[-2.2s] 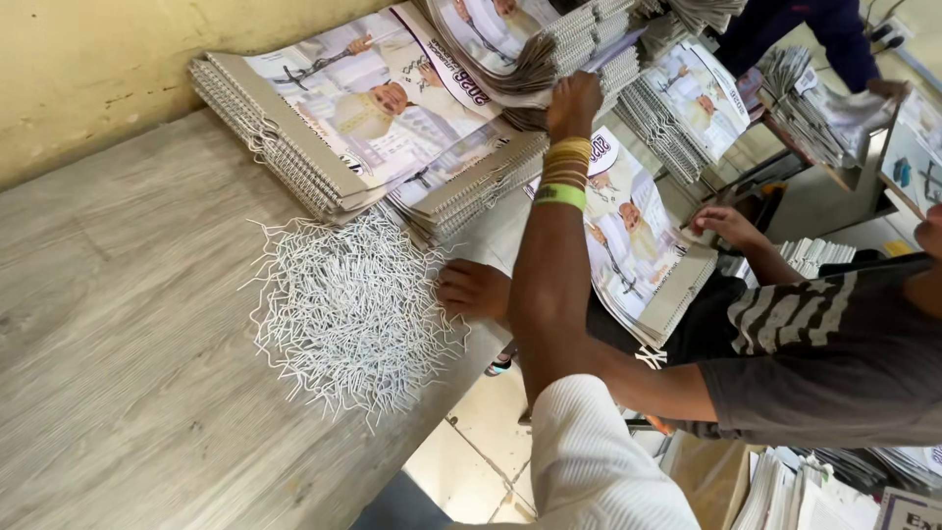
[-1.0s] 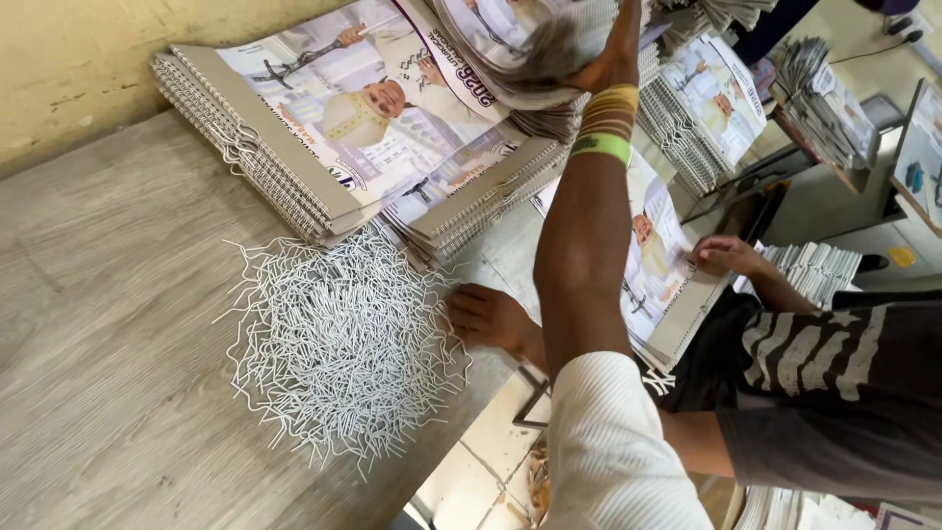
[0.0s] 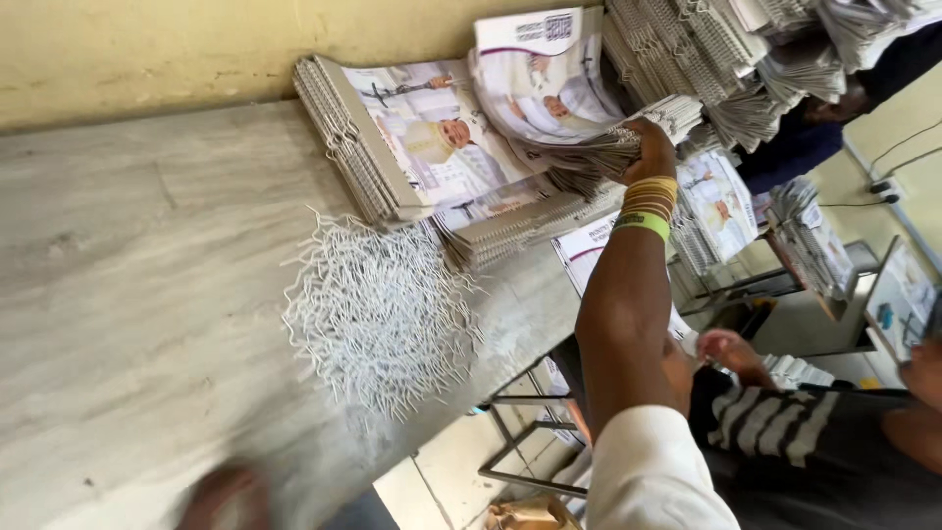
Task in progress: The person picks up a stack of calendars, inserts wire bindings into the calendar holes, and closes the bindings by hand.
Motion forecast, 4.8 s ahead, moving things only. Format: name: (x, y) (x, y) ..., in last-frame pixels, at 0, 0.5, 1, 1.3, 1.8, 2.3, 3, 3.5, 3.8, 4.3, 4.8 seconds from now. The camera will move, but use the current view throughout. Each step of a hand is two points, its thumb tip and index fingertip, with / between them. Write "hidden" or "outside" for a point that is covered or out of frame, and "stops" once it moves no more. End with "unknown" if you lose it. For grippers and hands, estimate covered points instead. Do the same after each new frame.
stack of wire-bound calendars: (574, 100) (544, 172) (588, 224) (587, 277) outside outside (100, 494) (115, 507) (129, 517) (145, 499) outside
wire-bound calendar: hidden (518, 155) (536, 177) (514, 176) outside outside (69, 435) (74, 434) (113, 445) (120, 447) (97, 481)
left hand: (289, 519)/(281, 478) (509, 183)/(507, 202) (511, 217)/(487, 197) (470, 273)/(446, 220) outside outside outside outside outside outside outside
right hand: (616, 117)/(621, 129) (637, 227)/(626, 239) (645, 330)/(641, 319) (600, 471)/(614, 422) outside outside outside (359, 468)/(371, 475) (380, 425)/(388, 432) (403, 408)/(409, 420) (412, 408)/(418, 403)

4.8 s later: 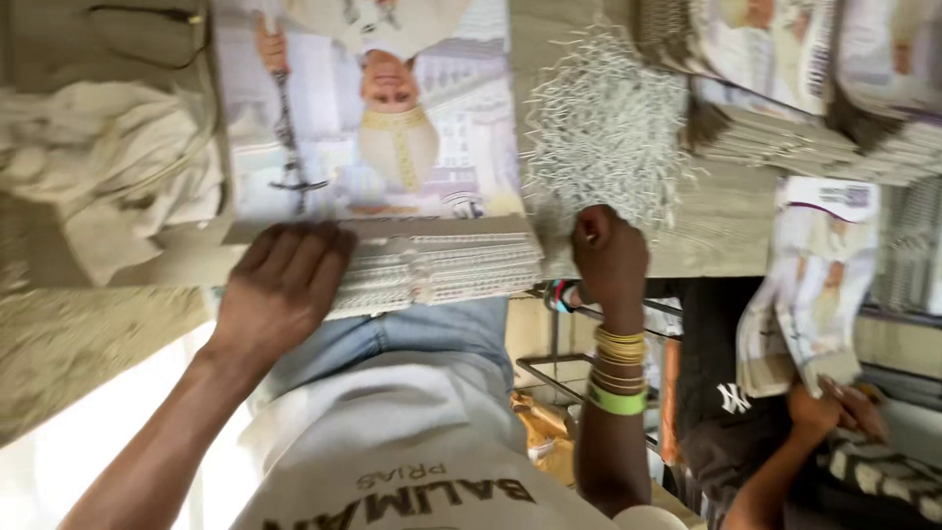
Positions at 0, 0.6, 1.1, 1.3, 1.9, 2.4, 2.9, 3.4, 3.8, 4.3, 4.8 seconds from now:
stack of wire-bound calendars: (375, 132) (361, 152) (365, 156) (365, 161) (355, 166) (358, 188) stops
wire-bound calendar: (368, 88) (290, 125) (284, 142) (271, 150) (245, 161) (249, 166) (234, 179) (241, 183) (256, 159) (352, 146) (327, 138)
white wire hanger hook: hidden (428, 277) (409, 271) (406, 273) (369, 282) (394, 284) (395, 283) (416, 274) (418, 277) hidden hidden
left hand: (324, 253)/(344, 244) (332, 309)/(342, 297) (339, 289)/(345, 283) (335, 289)/(344, 282) (298, 288)/(313, 284) (369, 284)/(374, 300) (360, 275)/(372, 282) (391, 256)/(386, 267) (390, 264)/(398, 279) (331, 270)/(349, 262) (334, 187)/(339, 197)
right hand: (578, 228)/(581, 229) (457, 263)/(446, 268) (443, 265)/(432, 275) (436, 268)/(428, 278) (389, 280)/(382, 288) (393, 270)/(395, 284) (401, 267)/(398, 278) (409, 264)/(415, 260) (423, 267)/(428, 263) (511, 234)/(512, 230) (518, 205)/(519, 186)

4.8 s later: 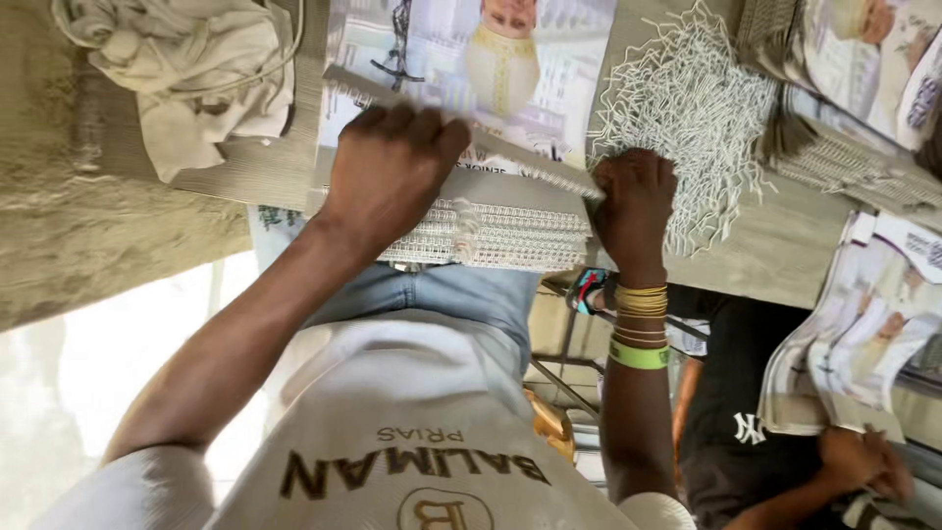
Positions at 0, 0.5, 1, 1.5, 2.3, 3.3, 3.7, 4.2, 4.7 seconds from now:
wire-bound calendar: (471, 66) (504, 75) (507, 56) (508, 14) (520, 57) stops
wire-bound calendar: (478, 177) (478, 177) (478, 177) (478, 177) (478, 177) (478, 177) (478, 177) (412, 129) (418, 140)
white wire hanger hook: hidden hidden hidden (697, 147) (490, 171) (472, 184) (441, 182) (471, 194) (482, 201)
left hand: (434, 132)/(436, 144) (441, 159)/(461, 133) (445, 173)/(478, 166) (437, 98)/(485, 76) (398, 191)/(400, 197) (415, 172)/(406, 187) (402, 162)/(400, 176) (461, 194)/(448, 202) (458, 177)/(459, 185)
right hand: (590, 196)/(598, 176) (607, 173)/(602, 162) (613, 177)/(609, 168) (697, 144)/(702, 143) (523, 181)/(505, 174) (500, 183)/(500, 192) (468, 184)/(465, 191) (478, 186)/(475, 193) (481, 193)/(481, 194)

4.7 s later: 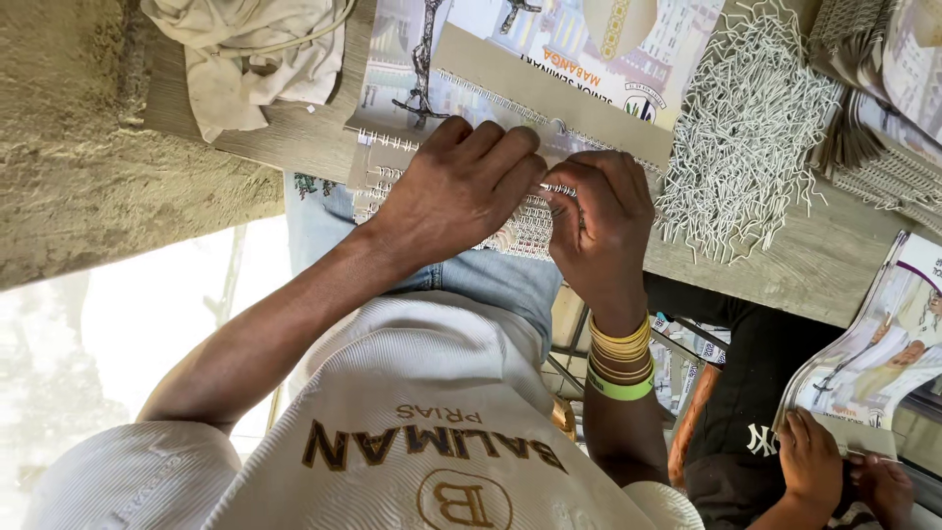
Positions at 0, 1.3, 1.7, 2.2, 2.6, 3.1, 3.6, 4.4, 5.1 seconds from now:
wire-bound calendar: (500, 115) (504, 115) (489, 122) (518, 159) (562, 73) (595, 69) (521, 70) stops
white wire hanger hook: hidden hidden hidden hidden hidden hidden hidden (553, 165) (509, 163)
left hand: (529, 159)/(526, 167) (526, 181)/(518, 185) (524, 183)/(515, 184) (485, 200)/(485, 211) (531, 97)/(535, 109) (531, 24)/(552, 24) (468, 192)/(466, 184) (476, 156)/(465, 163) (458, 146)/(457, 150)
right hand: (548, 178)/(547, 178) (542, 195)/(548, 188) (533, 190)/(540, 178) (660, 222)/(675, 222) (669, 219)/(675, 224) (698, 229)/(699, 219) (743, 225)/(733, 217) (580, 166)/(578, 176) (527, 165)/(527, 177)

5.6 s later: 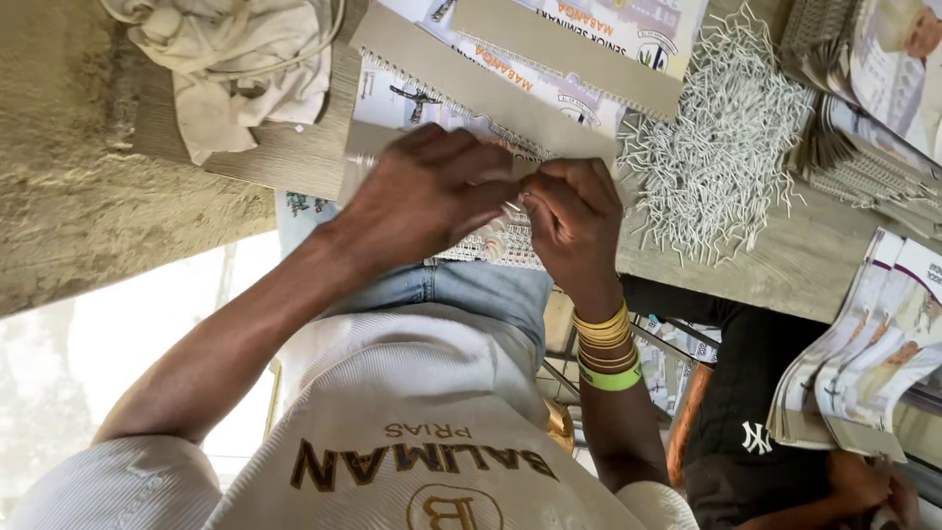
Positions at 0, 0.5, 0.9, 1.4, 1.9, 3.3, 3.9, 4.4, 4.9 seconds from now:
wire-bound calendar: (471, 130) (474, 133) (471, 136) (471, 133) (477, 128) (492, 101) stops
white wire hanger hook: (521, 194) (545, 194) (541, 193) (543, 186) (550, 186) hidden hidden hidden hidden
white wire hanger hook: hidden hidden hidden hidden hidden (510, 202) (538, 169) (517, 170) (482, 154)
left hand: (502, 178)/(497, 184) (517, 178)/(514, 181) (523, 176)/(507, 174) (536, 169)/(518, 167) (532, 170)/(535, 174) (468, 207)/(490, 142) (444, 166)/(457, 159) (450, 156)/(447, 159) (443, 141)/(444, 150)
right hand: (522, 183)/(522, 190) (549, 189)/(546, 191) (548, 187)/(539, 188) (542, 182)/(542, 178) (564, 184)/(570, 185) (547, 221)/(536, 211) (573, 171)/(565, 174) (545, 174)/(536, 177) (509, 161)/(504, 162)

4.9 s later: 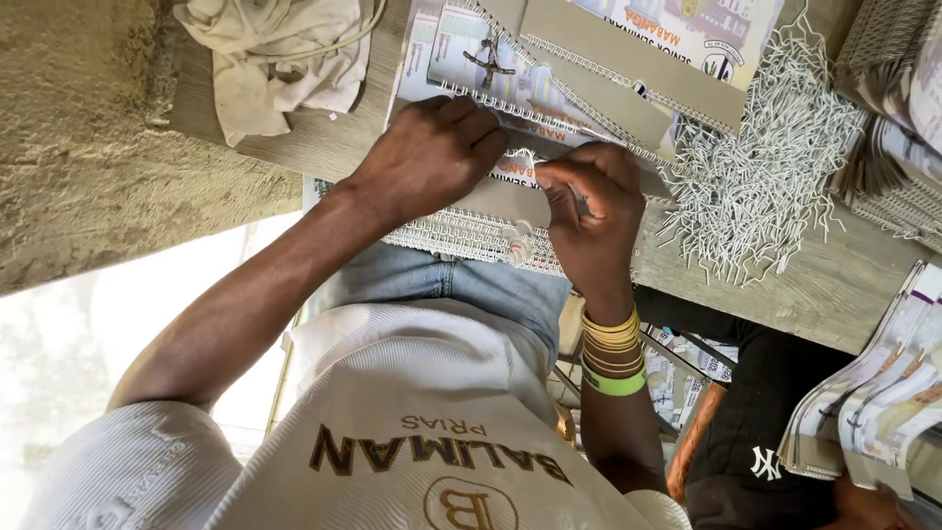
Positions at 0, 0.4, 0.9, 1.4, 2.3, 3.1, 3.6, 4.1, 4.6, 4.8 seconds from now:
wire-bound calendar: (515, 165) (532, 145) (528, 136) (538, 136) (562, 155) (597, 103) (552, 156) stops
white wire hanger hook: (523, 155) (573, 183) (580, 181) (591, 180) (606, 186) hidden hidden hidden (568, 178) (568, 178)
white wire hanger hook: hidden hidden hidden hidden hidden (616, 235) (549, 207) (567, 210) (585, 214) (565, 214)
left hand: (483, 139)/(483, 148) (552, 175)/(553, 179) (571, 156)/(561, 165) (554, 161)/(564, 165) (544, 186)/(561, 195) (529, 175)/(578, 138) (496, 244)/(490, 222) (474, 204)/(479, 198) (500, 238)/(496, 222) (485, 213)/(483, 218)
right hand: (549, 164)/(545, 164) (579, 174)/(578, 173) (578, 171)/(580, 169) (588, 175)/(594, 171) (780, 274)/(783, 269) (662, 251)/(656, 243) (582, 218)/(583, 223) (613, 216)/(609, 224) (602, 213)/(601, 224) (596, 219)/(597, 228)

